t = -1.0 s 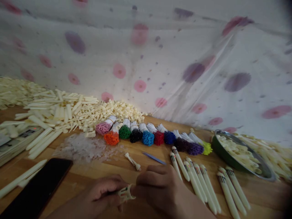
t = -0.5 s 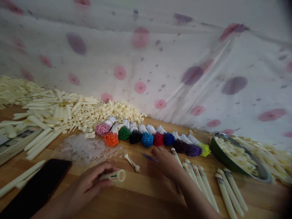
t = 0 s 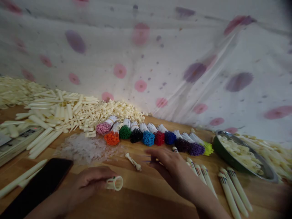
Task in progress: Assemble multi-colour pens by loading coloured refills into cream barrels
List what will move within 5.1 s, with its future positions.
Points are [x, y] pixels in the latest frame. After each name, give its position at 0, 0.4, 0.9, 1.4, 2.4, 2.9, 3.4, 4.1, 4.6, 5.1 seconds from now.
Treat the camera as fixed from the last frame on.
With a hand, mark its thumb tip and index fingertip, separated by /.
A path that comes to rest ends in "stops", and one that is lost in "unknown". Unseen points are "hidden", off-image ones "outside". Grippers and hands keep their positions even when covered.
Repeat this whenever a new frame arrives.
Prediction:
cream pen barrel: [109, 183] [105, 195] [106, 197] [108, 197] [111, 181] [109, 169] [103, 169] [104, 171] [105, 170] [107, 166]
blue tweezers: [152, 161] [137, 193] [137, 190] [137, 189] [137, 178] [152, 154] [152, 156] [152, 159] stops
left hand: [110, 183]/[117, 179] [109, 188]/[116, 203] [111, 187]/[119, 195] [111, 189]/[120, 194] [113, 182]/[123, 173] [111, 169]/[115, 161] [109, 161]/[110, 156] [111, 163]/[112, 159] [112, 165]/[112, 162] [112, 165]/[112, 162]
right hand: [151, 161]/[144, 152] [145, 192]/[140, 194] [139, 193]/[141, 198] [140, 193]/[145, 203] [144, 176]/[143, 184] [151, 152]/[153, 153] [152, 150]/[155, 155] [137, 133]/[139, 129] unknown

